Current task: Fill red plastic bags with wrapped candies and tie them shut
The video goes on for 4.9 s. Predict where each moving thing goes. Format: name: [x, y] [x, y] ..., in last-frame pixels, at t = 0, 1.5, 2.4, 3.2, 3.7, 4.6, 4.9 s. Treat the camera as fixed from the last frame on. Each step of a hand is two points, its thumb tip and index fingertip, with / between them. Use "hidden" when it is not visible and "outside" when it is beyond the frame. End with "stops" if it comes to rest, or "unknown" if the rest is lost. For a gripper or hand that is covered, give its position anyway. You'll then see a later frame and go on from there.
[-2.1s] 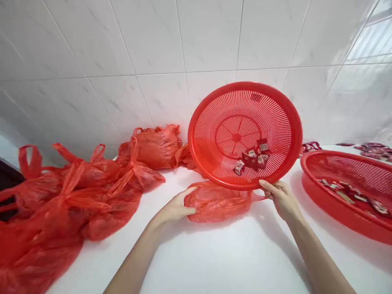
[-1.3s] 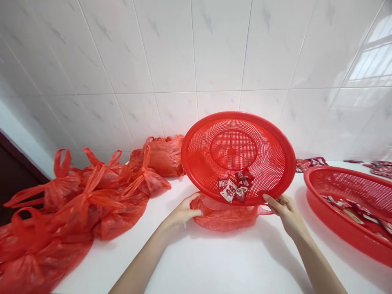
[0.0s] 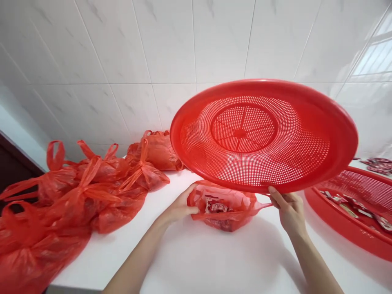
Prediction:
small red plastic colander: [257, 136] [264, 166] stops
left hand: [199, 212]/[208, 185] [199, 226]/[207, 188] [224, 209]/[222, 195] [223, 208]/[223, 207] [221, 204]/[224, 205] [219, 200]/[225, 206] [218, 202]/[224, 204]
right hand: [269, 188]/[274, 200] [228, 236]/[219, 201] [225, 216]/[223, 200] [225, 213]/[225, 212] [228, 209]/[229, 212] [231, 207]/[228, 210] [231, 206]/[228, 209]

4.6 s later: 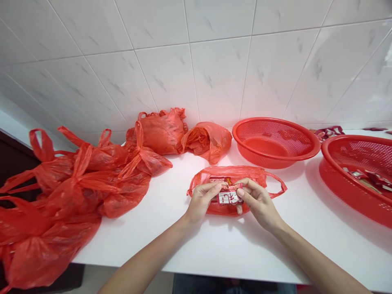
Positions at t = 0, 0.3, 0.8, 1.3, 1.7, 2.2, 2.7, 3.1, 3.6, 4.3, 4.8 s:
white candy packet with red edges: [228, 195] [229, 196] [228, 192] [227, 193] [230, 192] [235, 203] [228, 190] [231, 196] [231, 193] stops
left hand: [224, 183]/[231, 188] [223, 184]/[230, 186] [220, 182]/[227, 182] [219, 180]/[230, 191] [230, 193]/[231, 186] [235, 202]/[235, 197] [224, 185]/[222, 188] [227, 189]/[226, 193] [226, 186]/[226, 190] [226, 186]/[225, 188] [225, 185]/[226, 187]
right hand: [237, 189]/[235, 192] [238, 189]/[235, 191] [235, 193]/[234, 189] [238, 191]/[236, 192] [240, 187]/[235, 185] [234, 192]/[240, 203] [233, 194]/[235, 202] [236, 189]/[243, 203] [237, 187]/[243, 201] [237, 187]/[234, 198] [236, 190]/[235, 201]

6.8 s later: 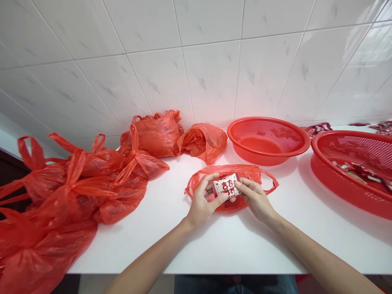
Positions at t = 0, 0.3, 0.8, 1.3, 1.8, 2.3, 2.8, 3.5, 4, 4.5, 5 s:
white candy packet with red double-happiness print: [227, 187] [230, 194] [226, 187] [216, 184] stops
dark red candy packet with rectangular white label: hidden hidden hidden hidden hidden [229, 186] [229, 186] [239, 182] [228, 181] stops
left hand: [228, 194]/[219, 177] [232, 200]/[227, 181] [227, 190]/[229, 193] [213, 187]/[214, 185] [223, 195]/[229, 192] [226, 194]/[227, 199] [230, 189]/[232, 189] [229, 197]/[227, 199] [231, 207]/[226, 187] [229, 211]/[227, 185] [219, 191]/[228, 187]
right hand: [235, 182]/[233, 191] [233, 185]/[233, 191] [236, 181]/[235, 189] [234, 196]/[229, 188] [230, 198]/[225, 192] [233, 186]/[230, 186] [236, 189]/[229, 178] [237, 179]/[242, 182] [234, 193]/[232, 176] [230, 214]/[224, 177] [228, 199]/[223, 182]

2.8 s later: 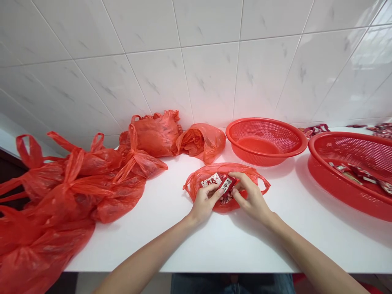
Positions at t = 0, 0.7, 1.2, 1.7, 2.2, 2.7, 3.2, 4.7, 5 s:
dark red candy packet with rectangular white label: [226, 185] [236, 182] [225, 180] stops
dark red candy packet with round white emblem: hidden hidden hidden hidden [220, 189] [218, 189] [219, 192] [221, 197] [219, 192]
left hand: [227, 189]/[230, 189] [226, 197]/[225, 199] [228, 207]/[224, 187] [226, 210]/[225, 184] [217, 191]/[226, 187] [214, 189]/[225, 182] [217, 184]/[219, 180] [221, 184]/[222, 193] [218, 181]/[220, 189]
right hand: [233, 189]/[227, 177] [235, 179]/[240, 182] [232, 192]/[229, 175] [227, 214]/[222, 176] [226, 198]/[221, 182] [222, 198]/[219, 198] [224, 191]/[222, 195] [222, 200]/[226, 207] [221, 198]/[226, 203]

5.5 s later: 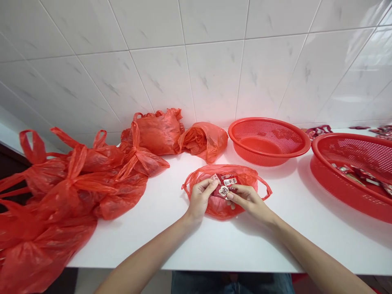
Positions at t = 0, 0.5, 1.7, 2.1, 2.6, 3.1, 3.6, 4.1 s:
dark red candy packet with round white emblem: [222, 191] [226, 191] [229, 193] [228, 196] [225, 185] [228, 183] stops
left hand: [219, 180]/[220, 191] [227, 186]/[228, 190] [226, 187]/[230, 190] [227, 188]/[228, 195] [222, 182]/[227, 184] [227, 189]/[227, 183] [227, 189]/[229, 186] [227, 189]/[228, 198]
right hand: [227, 194]/[226, 201] [231, 186]/[232, 200] [232, 187]/[234, 197] [230, 190]/[230, 197] [230, 190]/[232, 199] [231, 187]/[230, 195] [231, 187]/[231, 196] [230, 189]/[231, 199]

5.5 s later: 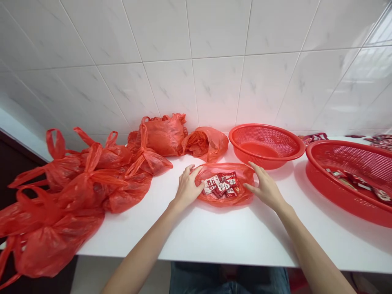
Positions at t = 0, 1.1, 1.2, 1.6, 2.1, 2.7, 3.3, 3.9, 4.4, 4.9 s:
red plastic bag: [224, 185] [233, 178] [235, 182] [240, 188] [238, 188] [238, 172] [241, 174] [239, 182] [239, 191] [240, 198]
left hand: [202, 183]/[204, 168] [190, 135]/[192, 125] [200, 136]/[201, 125] [252, 133]/[247, 117] [249, 134]/[248, 126] [203, 120]/[199, 116] [221, 160]/[222, 140] [216, 136]/[205, 150] [232, 150]/[217, 161] [248, 169]/[227, 176]
right hand: [245, 181]/[247, 162] [289, 124]/[285, 116] [294, 119]/[287, 110] [255, 125]/[251, 112] [258, 127]/[250, 122] [274, 148]/[265, 152] [276, 152]/[264, 154] [285, 153]/[268, 154] [253, 161]/[249, 177] [233, 180]/[241, 189]

